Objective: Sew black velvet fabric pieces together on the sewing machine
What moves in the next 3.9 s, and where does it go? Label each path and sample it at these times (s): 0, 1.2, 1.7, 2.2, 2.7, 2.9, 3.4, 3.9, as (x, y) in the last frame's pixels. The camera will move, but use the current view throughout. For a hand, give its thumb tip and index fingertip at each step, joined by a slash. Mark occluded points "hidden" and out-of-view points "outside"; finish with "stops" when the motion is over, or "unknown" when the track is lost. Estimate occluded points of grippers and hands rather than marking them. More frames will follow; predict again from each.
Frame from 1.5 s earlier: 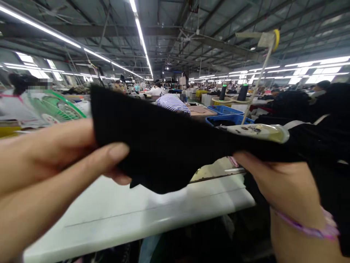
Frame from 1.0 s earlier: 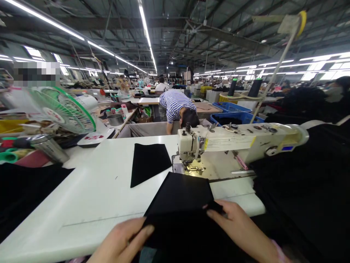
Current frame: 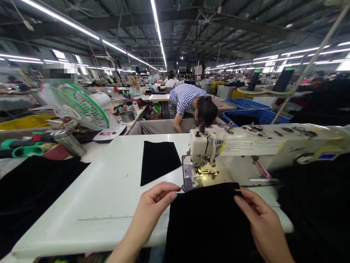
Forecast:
black velvet fabric piece: (208, 225) (204, 232) (199, 227) (198, 227) (194, 222) (194, 223) (177, 219) (178, 210)
left hand: (177, 191)/(178, 190) (170, 197)/(171, 198) (168, 191)/(166, 192) (167, 188)/(164, 191) (162, 191)/(149, 191) (164, 190)/(148, 197) (191, 174)/(189, 171) (192, 169)/(192, 167)
right hand: (235, 197)/(234, 191) (239, 195)/(238, 191) (235, 196)/(236, 191) (233, 195)/(234, 192) (224, 190)/(226, 192) (224, 189)/(229, 187) (215, 247)/(212, 252) (219, 230)/(210, 232)

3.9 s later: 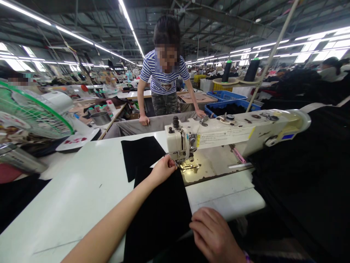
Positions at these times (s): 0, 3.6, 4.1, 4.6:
black velvet fabric piece: (159, 216) (143, 151) (145, 151) (147, 152)
left hand: (174, 168)/(173, 167) (161, 151)/(164, 146) (195, 119)/(193, 113) (165, 141)/(163, 136)

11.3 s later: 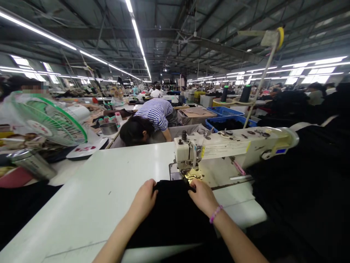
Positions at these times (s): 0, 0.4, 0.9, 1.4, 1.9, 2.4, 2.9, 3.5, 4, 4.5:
black velvet fabric piece: (174, 213) (177, 229) (182, 231) (185, 234) (185, 229) (158, 227) (166, 223) (167, 214) (165, 191) (162, 173)
left hand: (155, 192)/(155, 191) (153, 202)/(155, 196) (152, 202)/(152, 201) (152, 202)/(146, 202) (150, 208)/(139, 205) (173, 180)/(172, 178) (179, 178)/(180, 177) (183, 188)/(183, 186) (188, 217)/(197, 216) (182, 189)/(186, 189)
right hand: (192, 193)/(191, 192) (197, 196)/(196, 193) (214, 196)/(212, 191) (213, 197)/(213, 192) (213, 193)/(216, 191) (199, 249)/(195, 251) (207, 236)/(197, 237) (205, 234)/(194, 231) (197, 214)/(189, 212) (189, 188)/(185, 189)

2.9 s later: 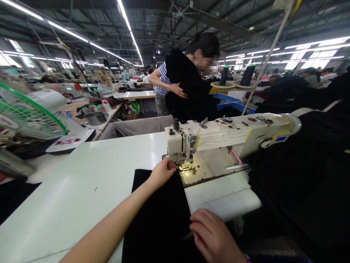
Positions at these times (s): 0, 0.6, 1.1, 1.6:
black velvet fabric piece: (157, 219) (157, 210) (155, 186) (153, 166)
left hand: (172, 170)/(173, 169) (176, 182)/(176, 179) (180, 213)/(190, 211) (175, 183)/(179, 182)
right hand: (200, 231)/(189, 234) (198, 229)/(186, 227) (190, 208)/(182, 207) (183, 180)/(179, 181)

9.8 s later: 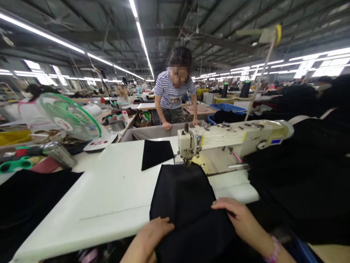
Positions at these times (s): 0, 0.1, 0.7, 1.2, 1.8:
black velvet fabric piece: (187, 210) (188, 218) (172, 187) (180, 193) (189, 195)
left hand: (155, 245)/(173, 232) (155, 246)/(172, 233) (154, 177)/(152, 179) (161, 183)/(162, 180) (166, 177)/(167, 179)
right hand: (220, 212)/(212, 213) (224, 217)/(214, 217) (188, 176)/(188, 176) (196, 179)/(195, 176) (212, 179)/(212, 177)

